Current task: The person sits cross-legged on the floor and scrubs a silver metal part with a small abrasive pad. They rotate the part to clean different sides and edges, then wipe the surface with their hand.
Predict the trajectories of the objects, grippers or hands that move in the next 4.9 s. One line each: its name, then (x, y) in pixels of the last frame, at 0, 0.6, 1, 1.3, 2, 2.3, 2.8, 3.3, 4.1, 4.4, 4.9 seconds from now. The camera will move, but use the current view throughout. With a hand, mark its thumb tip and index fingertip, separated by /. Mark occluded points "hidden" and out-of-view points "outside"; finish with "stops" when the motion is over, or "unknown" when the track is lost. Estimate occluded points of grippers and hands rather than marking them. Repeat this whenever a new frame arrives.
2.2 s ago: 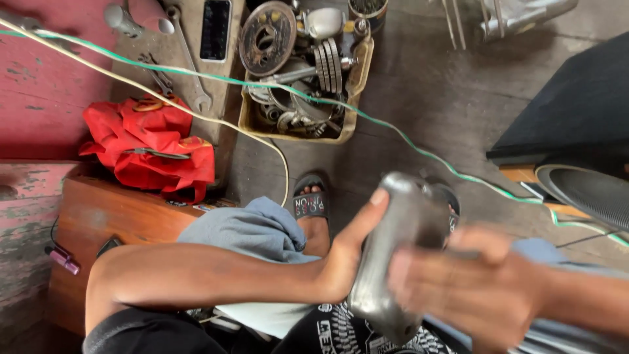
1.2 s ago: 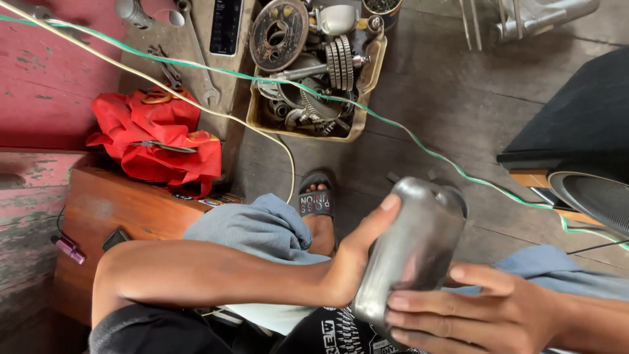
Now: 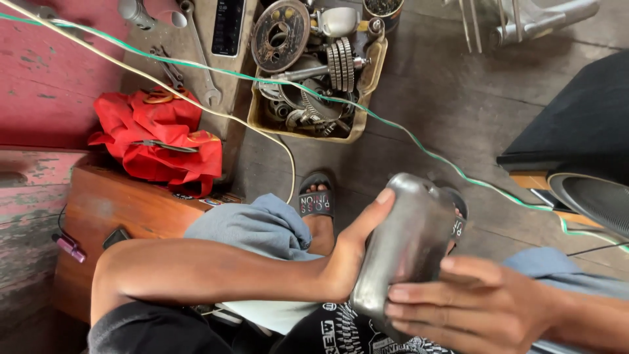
silver metal cover with holes: (405, 253) (402, 245) (403, 248) (399, 244) (403, 244) (418, 253) (405, 222) (397, 208) (472, 168) (486, 154) (478, 152)
small grey abrasive pad: hidden hidden hidden hidden hidden (421, 272) (399, 243) (401, 225) (492, 185) (489, 169) (467, 180)
left hand: (384, 194)/(440, 228) (373, 179)/(432, 199) (378, 189)/(434, 220) (367, 184)/(393, 201) (363, 183)/(431, 214) (373, 179)/(440, 204) (316, 174)/(425, 149) (294, 202)/(378, 134) (444, 200)/(449, 117) (445, 193)/(415, 135) (477, 234)/(469, 176)
right hand: (430, 327)/(404, 321) (437, 326)/(420, 253) (438, 327)/(404, 312) (436, 331)/(413, 266) (432, 332)/(408, 302) outside/(429, 311) (574, 255)/(494, 178) (527, 265)/(474, 184) (555, 171)/(522, 140) (556, 163)/(547, 131) (534, 171)/(537, 137)

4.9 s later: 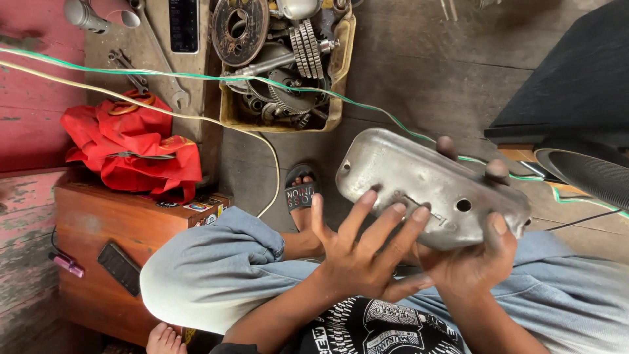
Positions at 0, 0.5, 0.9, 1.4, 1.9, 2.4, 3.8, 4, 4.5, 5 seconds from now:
silver metal cover with holes: (428, 190) (426, 189) (422, 189) (423, 189) (422, 192) (418, 193) (421, 196) (425, 189) (434, 183) (432, 178)
small grey abrasive pad: (421, 215) (390, 179) (398, 185) (380, 168) (391, 177) (394, 180) (378, 169) (378, 167) (394, 181) (413, 188)
left hand: (431, 282)/(424, 211) (420, 259)/(393, 180) (432, 277)/(409, 192) (419, 254)/(392, 172) (426, 262)/(402, 181) (427, 264)/(404, 183) (419, 255)/(390, 173) (416, 249)/(390, 175) (424, 268)/(402, 186) (437, 280)/(419, 195)
right hand: (490, 217)/(495, 171) (485, 211)/(484, 165) (482, 207)/(478, 161) (482, 207)/(477, 165) (504, 199)/(471, 170) (503, 200)/(466, 170) (497, 198)/(464, 169) (510, 198)/(480, 167) (522, 202)/(491, 170) (521, 200)/(494, 171)

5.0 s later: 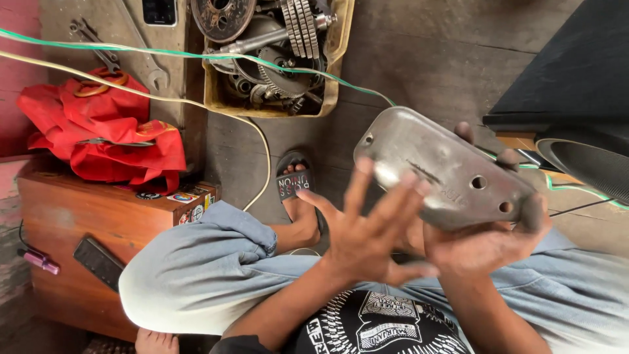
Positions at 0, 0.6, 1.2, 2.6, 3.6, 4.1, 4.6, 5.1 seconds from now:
small grey abrasive pad: (418, 178) (405, 174) (424, 186) (416, 179) (424, 182) (429, 181) (432, 184) (427, 180)
left hand: (442, 273)/(424, 186) (436, 257)/(413, 178) (459, 279)/(436, 193) (461, 281)/(424, 183) (467, 291)/(436, 188) (469, 287)/(439, 187) (467, 291)/(441, 189) (460, 280)/(434, 190)
right hand: (538, 194)/(510, 162) (539, 179)/(514, 159) (553, 182)/(521, 158) (541, 189)/(522, 164) (531, 190)/(514, 162) (531, 186)/(512, 158) (526, 182)/(502, 153) (523, 185)/(509, 160)

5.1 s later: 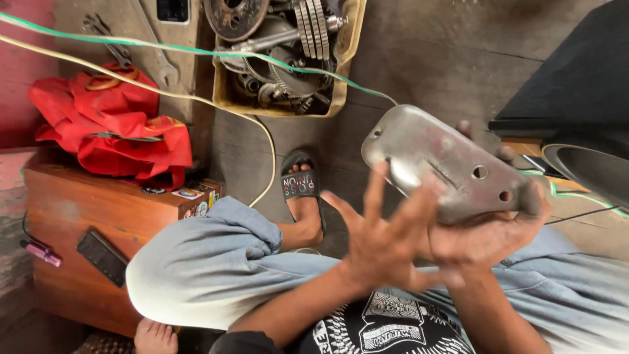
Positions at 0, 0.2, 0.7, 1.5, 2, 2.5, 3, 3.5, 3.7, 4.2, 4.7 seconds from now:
small grey abrasive pad: (435, 180) (438, 186) (433, 184) (428, 178) (412, 171) (412, 167) (391, 149) (418, 171) (421, 172) (417, 167) (410, 158)
left hand: (466, 279)/(442, 190) (471, 289)/(445, 190) (466, 290)/(437, 193) (463, 277)/(429, 187) (454, 273)/(419, 178) (449, 262)/(419, 174) (427, 225)/(399, 152) (453, 270)/(425, 180) (452, 264)/(428, 177) (444, 259)/(423, 171) (429, 239)/(417, 167)
right hand: (530, 185)/(517, 160) (530, 185)/(512, 157) (535, 186)/(512, 163) (528, 182)/(503, 155) (525, 185)/(502, 157) (523, 184)/(499, 151) (520, 185)/(496, 155) (521, 184)/(498, 148) (527, 186)/(512, 168) (524, 184)/(497, 149) (519, 182)/(491, 148)

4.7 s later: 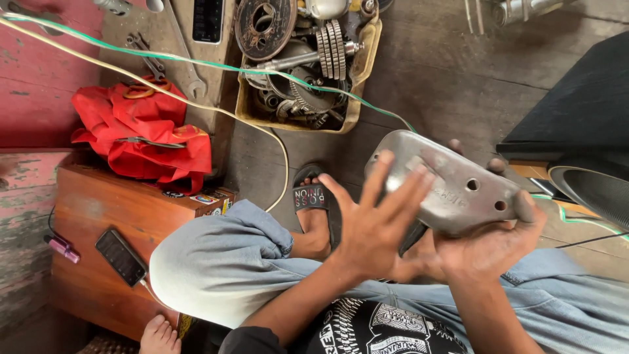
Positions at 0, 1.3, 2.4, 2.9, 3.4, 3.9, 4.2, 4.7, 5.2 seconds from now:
small grey abrasive pad: (423, 170) (416, 165) (433, 189) (426, 184) (429, 188) (429, 187) (411, 166) (426, 180) (430, 188)
left hand: (438, 248)/(429, 178) (440, 233)/(424, 166) (457, 279)/(440, 197) (455, 271)/(433, 189) (454, 277)/(437, 196) (454, 277)/(435, 193) (439, 239)/(419, 169) (448, 259)/(434, 186) (457, 277)/(437, 195)
right hand: (525, 194)/(499, 163) (525, 191)/(503, 165) (524, 189)/(502, 164) (528, 191)/(505, 165) (529, 192)/(503, 165) (524, 192)/(502, 165) (523, 195)/(501, 166) (529, 194)/(508, 169) (526, 191)/(516, 175)

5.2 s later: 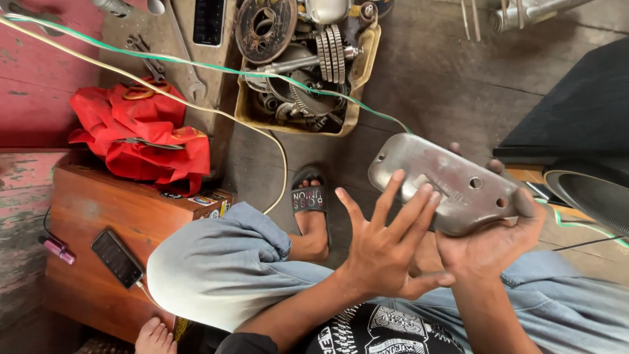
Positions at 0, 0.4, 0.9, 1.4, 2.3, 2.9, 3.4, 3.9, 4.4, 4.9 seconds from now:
small grey abrasive pad: (429, 189) (399, 165) (408, 173) (434, 192) (432, 191) (405, 166) (402, 162) (428, 193) (432, 194) (423, 186)
left hand: (455, 277)/(435, 196) (433, 241)/(408, 170) (437, 245)/(416, 178) (455, 276)/(440, 202) (458, 275)/(438, 198) (439, 238)/(413, 169) (435, 234)/(410, 165) (458, 282)/(435, 204) (463, 280)/(440, 201) (453, 264)/(432, 189)
right hand: (523, 191)/(513, 175) (515, 197)/(494, 167) (519, 196)/(497, 168) (519, 193)/(496, 167) (521, 194)/(497, 169) (514, 194)/(494, 162) (511, 191)/(491, 163) (512, 194)/(493, 167) (518, 192)/(497, 165) (520, 192)/(498, 166)

